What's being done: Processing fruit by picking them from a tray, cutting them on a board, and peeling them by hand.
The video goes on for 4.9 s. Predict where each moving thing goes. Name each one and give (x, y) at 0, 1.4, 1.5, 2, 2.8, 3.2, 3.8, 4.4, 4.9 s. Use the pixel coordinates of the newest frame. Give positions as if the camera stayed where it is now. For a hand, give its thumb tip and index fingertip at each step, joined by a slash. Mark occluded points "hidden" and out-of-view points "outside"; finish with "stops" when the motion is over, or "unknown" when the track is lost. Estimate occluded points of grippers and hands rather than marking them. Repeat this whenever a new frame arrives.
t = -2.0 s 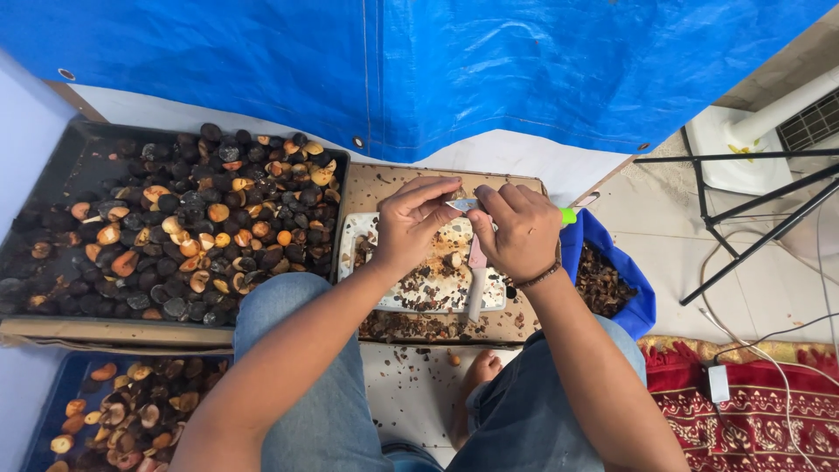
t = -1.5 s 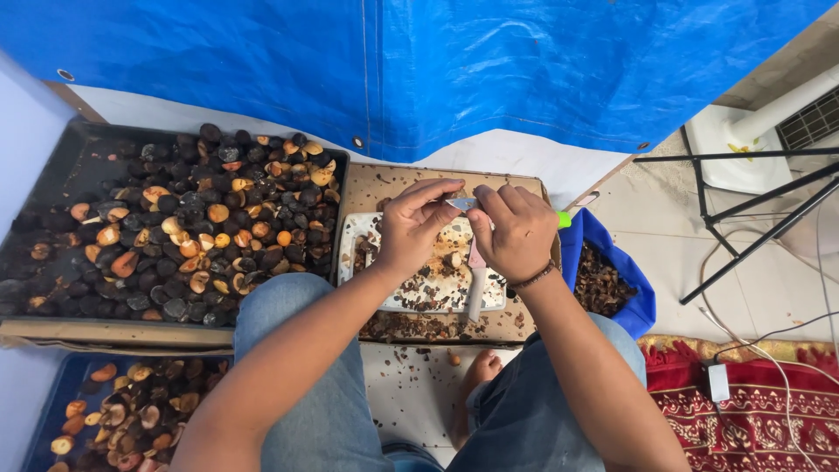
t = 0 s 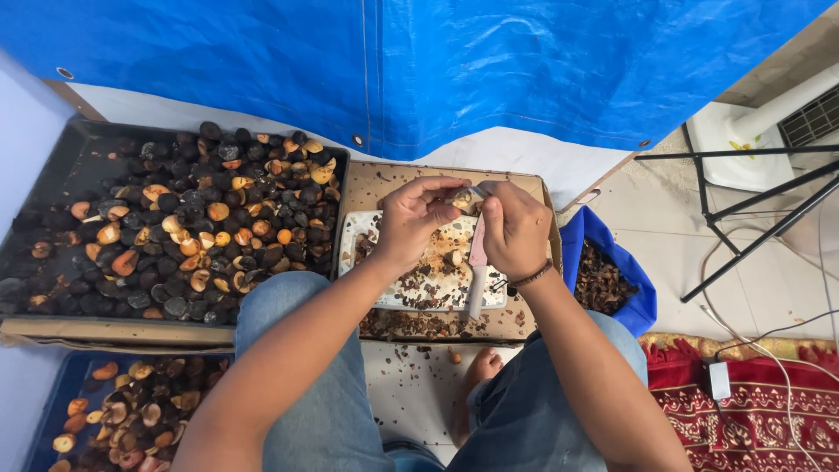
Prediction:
green-handled paring knife: (480, 193) (481, 196) (474, 206) (470, 203) (466, 200) (462, 197) (487, 205) (496, 204) (467, 203)
right hand: (491, 197)/(477, 197) (494, 203)/(479, 189) (484, 212)/(479, 192) (470, 211)/(479, 187) (467, 207)/(476, 185) (473, 205)/(470, 191) (468, 196)/(463, 193) (473, 199)/(475, 178) (468, 206)/(470, 182)

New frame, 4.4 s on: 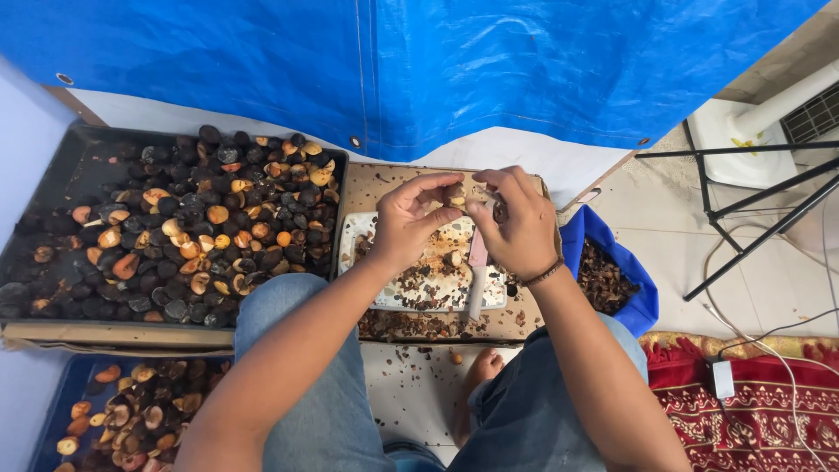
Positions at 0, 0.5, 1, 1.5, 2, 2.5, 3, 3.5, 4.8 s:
green-handled paring knife: (496, 203) (467, 203) (466, 197) (463, 193) (466, 200) (466, 199) (466, 188) (466, 201) (476, 185)
right hand: (473, 198)/(475, 177) (468, 205)/(470, 181) (467, 203)/(473, 175) (475, 196)/(468, 182) (468, 204)/(470, 183) (468, 206)/(471, 183) (477, 194)/(474, 183) (467, 204)/(473, 184) (484, 184)/(477, 181)

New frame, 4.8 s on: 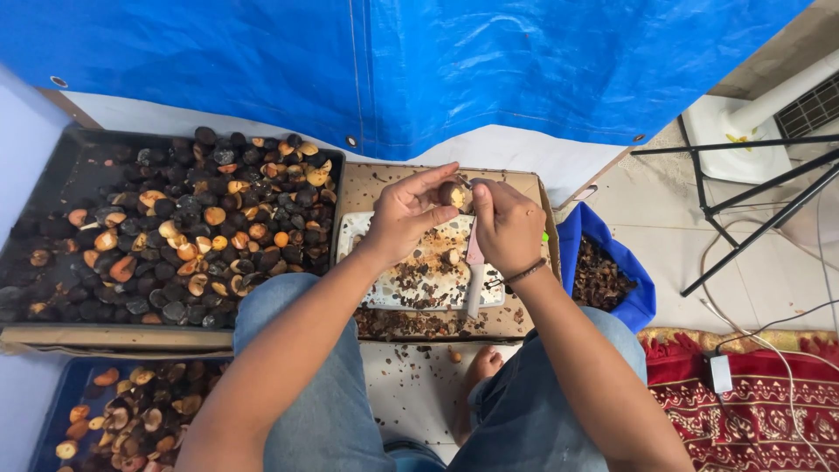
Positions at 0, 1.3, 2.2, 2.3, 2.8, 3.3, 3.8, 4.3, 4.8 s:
green-handled paring knife: (472, 186) (460, 199) (455, 189) (455, 188) (460, 193) (457, 205) (459, 197) (473, 190) (468, 197)
dark-skinned, partly peeled fruit: (456, 195) (443, 196) (436, 193) (439, 193) (438, 186) (441, 192) (448, 202) stops
left hand: (463, 215)/(457, 169) (456, 206)/(454, 181) (451, 203)/(441, 158) (454, 204)/(441, 158) (449, 199)/(441, 161) (447, 205)/(440, 172) (449, 206)/(451, 184) (463, 218)/(459, 182) (464, 215)/(456, 183)
right hand: (481, 186)/(473, 182) (460, 204)/(468, 188) (461, 195)/(470, 187) (463, 192)/(468, 187) (471, 199)/(461, 184) (460, 212)/(457, 193) (462, 207)/(463, 185) (481, 191)/(475, 193) (469, 195)/(476, 196)

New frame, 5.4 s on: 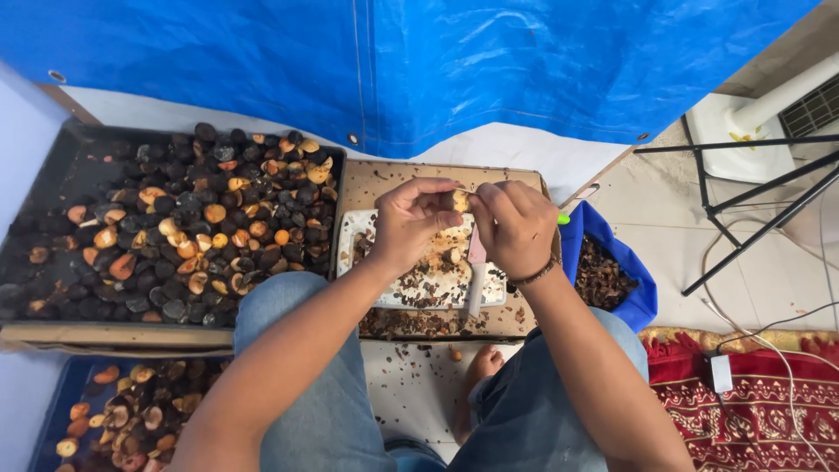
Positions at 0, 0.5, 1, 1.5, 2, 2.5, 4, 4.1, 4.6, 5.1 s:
dark-skinned, partly peeled fruit: (455, 201) (445, 189) (449, 192) (446, 190) (450, 184) (452, 191) (465, 203) (466, 203) (470, 204) (463, 196)
left hand: (471, 216)/(458, 183) (459, 204)/(444, 175) (463, 209)/(448, 180) (458, 202)/(441, 178) (463, 203)/(449, 173) (462, 201)/(456, 178) (473, 215)/(470, 192) (473, 214)/(470, 192) (477, 218)/(472, 190) (471, 209)/(459, 179)
right hand: (472, 192)/(481, 192) (463, 199)/(471, 201) (471, 193)/(478, 197) (471, 190)/(473, 196) (465, 195)/(474, 199) (474, 185)/(483, 190) (480, 190)/(482, 196) (482, 188)/(484, 195) (484, 188)/(488, 193) (490, 186)/(492, 191)

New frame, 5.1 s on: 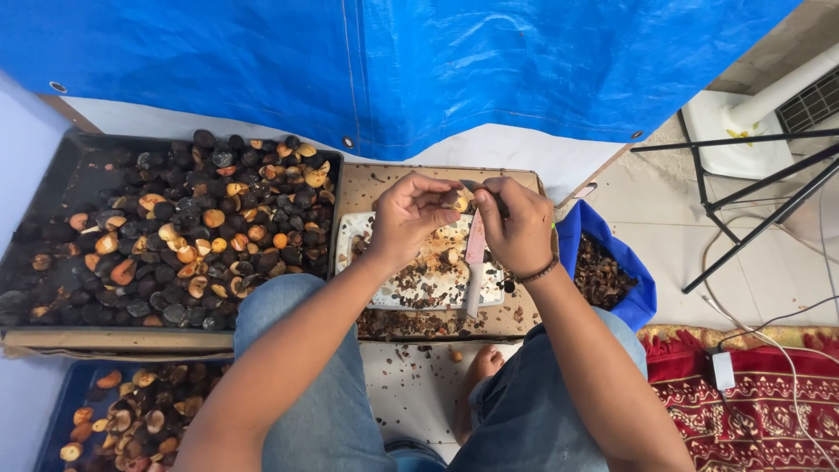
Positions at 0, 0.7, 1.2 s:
green-handled paring knife: (472, 186) (480, 192) (458, 203)
left hand: (463, 213)/(450, 184) (462, 210)/(454, 166) (456, 209)/(444, 173)
right hand: (481, 190)/(483, 195) (464, 199)/(470, 196) (469, 209)/(456, 193)

